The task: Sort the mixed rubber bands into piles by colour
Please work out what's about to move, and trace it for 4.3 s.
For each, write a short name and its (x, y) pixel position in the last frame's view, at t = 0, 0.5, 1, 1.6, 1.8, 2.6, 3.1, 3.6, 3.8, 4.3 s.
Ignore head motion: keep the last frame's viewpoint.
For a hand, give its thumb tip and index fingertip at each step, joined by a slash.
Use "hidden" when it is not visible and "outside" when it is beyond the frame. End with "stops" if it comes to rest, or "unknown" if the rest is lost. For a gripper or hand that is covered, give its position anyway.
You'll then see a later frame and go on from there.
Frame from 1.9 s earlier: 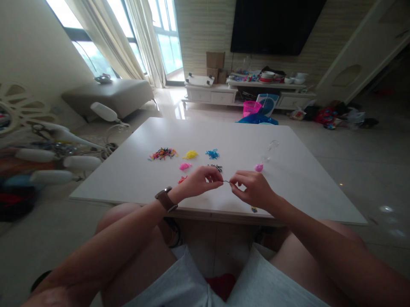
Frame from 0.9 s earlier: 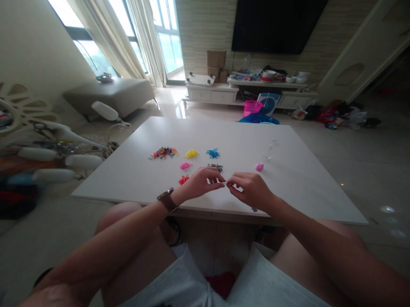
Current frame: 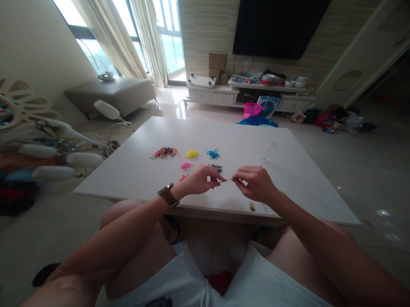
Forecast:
black rubber band: (234, 180) (229, 187) (225, 170) (214, 161) hidden hidden hidden hidden hidden hidden
yellow rubber band: (229, 180) (226, 186) (190, 152) hidden hidden hidden hidden hidden hidden hidden
yellow rubber band: hidden hidden hidden hidden hidden hidden (178, 149) (220, 161) (232, 165) (237, 164)
left hand: (219, 183)/(227, 182) (222, 187)/(227, 188) (190, 157)/(193, 156) (160, 162)/(163, 161) (153, 162)/(154, 162) (155, 162)/(156, 161) (160, 163)/(163, 160) (176, 166)/(177, 162) (174, 164)/(176, 160) (171, 161)/(170, 158)
right hand: (235, 179)/(235, 183) (230, 186)/(230, 189) (224, 170)/(226, 171) (213, 163)/(216, 164) (208, 160)/(211, 160) (176, 153)/(175, 155) (177, 149)/(177, 150) (220, 161)/(221, 162) (231, 164)/(231, 165) (238, 165)/(237, 167)

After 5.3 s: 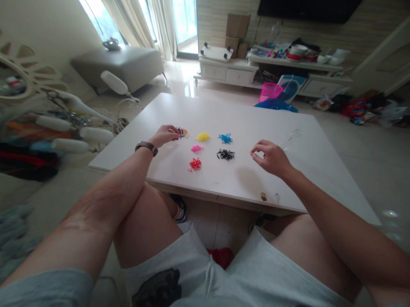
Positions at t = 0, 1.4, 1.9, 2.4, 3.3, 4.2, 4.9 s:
yellow rubber band: (251, 153) (244, 160) (244, 162) (255, 157) (244, 165) stops
left hand: (184, 138)/(179, 135) (241, 161)/(240, 162) (240, 162)/(239, 163) (236, 155)/(235, 158) (243, 165)/(240, 164) (239, 163)/(239, 164) (239, 163)/(238, 165)
right hand: (252, 154)/(251, 155) (248, 162)/(248, 163) (247, 163)/(247, 164) (255, 157)/(256, 160) (248, 165)/(246, 166) stops

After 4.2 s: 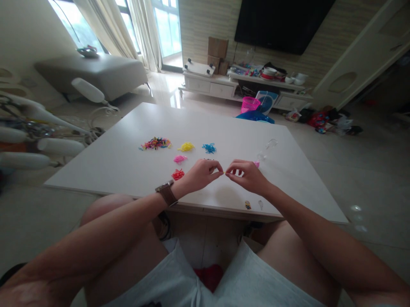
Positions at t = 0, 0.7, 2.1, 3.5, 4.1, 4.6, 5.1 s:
left hand: (221, 173)/(222, 174) (221, 173)/(220, 175) (211, 152)/(222, 158) (226, 169)/(225, 170) (226, 167)/(225, 169) (216, 162)/(215, 164) (223, 170)/(224, 169)
right hand: (228, 175)/(227, 177) (230, 173)/(229, 177) (223, 178)/(222, 175) (231, 168)/(231, 171) (231, 167)/(231, 170) (235, 163)/(236, 168) (228, 168)/(228, 172)

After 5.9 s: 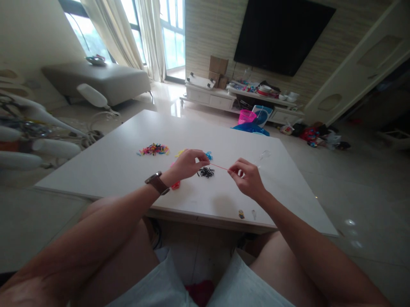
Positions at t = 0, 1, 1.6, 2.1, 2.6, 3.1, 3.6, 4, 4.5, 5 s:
pink rubber band: (219, 167) hidden (170, 165) hidden hidden hidden hidden hidden hidden hidden
red rubber band: hidden hidden hidden hidden hidden hidden (210, 184) (211, 183) (207, 175) (210, 176)
right hand: (228, 172)/(228, 176) (234, 174)/(233, 177) (228, 174)/(228, 177) (230, 175)/(229, 178) (230, 177)/(230, 181) (228, 178)/(228, 182) (218, 181)/(216, 179) (221, 177)/(219, 179) stops

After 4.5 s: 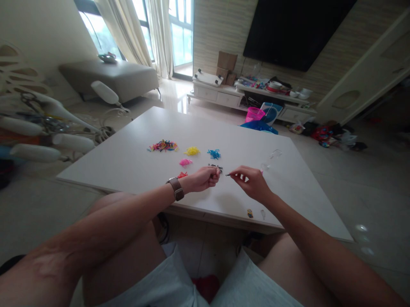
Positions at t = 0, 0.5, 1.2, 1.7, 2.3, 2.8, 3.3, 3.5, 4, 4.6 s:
left hand: (220, 176)/(216, 175) (222, 173)/(221, 175) (230, 177)/(227, 180) (227, 174)/(223, 176) (226, 175)/(223, 178) (226, 175)/(225, 178) (226, 176)/(224, 179) (225, 176)/(223, 178) (226, 175)/(224, 177) (213, 169)/(217, 168)
right hand: (232, 176)/(229, 177) (233, 174)/(230, 175) (232, 174)/(230, 175) (237, 171)/(237, 172) (236, 173)/(235, 175) (233, 174)/(233, 175) (229, 177)/(229, 178) (231, 175)/(231, 178) (233, 174)/(233, 176) (224, 171)/(224, 172)

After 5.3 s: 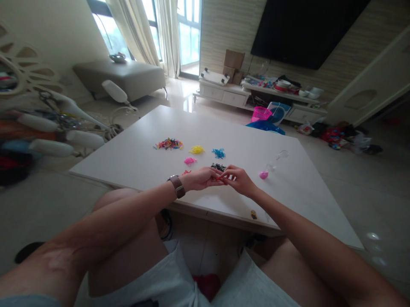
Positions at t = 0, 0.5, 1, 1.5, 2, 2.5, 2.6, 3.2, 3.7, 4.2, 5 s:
red rubber band: (220, 178) (227, 174) (227, 176) (229, 176) (229, 176) (229, 176) (230, 177) (229, 177) (227, 171) (189, 169) hidden
left hand: (221, 179)/(226, 176) (225, 175)/(225, 175) (226, 177)/(222, 178) (229, 176)/(225, 178) (230, 176)/(225, 179) (230, 176)/(226, 178) (229, 176)/(226, 178) (227, 176)/(226, 178) (222, 171)/(221, 173) (189, 170)/(186, 172) (219, 174)/(226, 170)
right hand: (221, 179)/(219, 179) (228, 175)/(228, 177) (229, 176)/(230, 179) (231, 176)/(232, 178) (231, 177)/(231, 179) (230, 177)/(231, 180) (230, 177)/(231, 180) (229, 177)/(230, 180) (233, 174)/(233, 177) (236, 179)/(236, 182) (237, 174)/(232, 161)

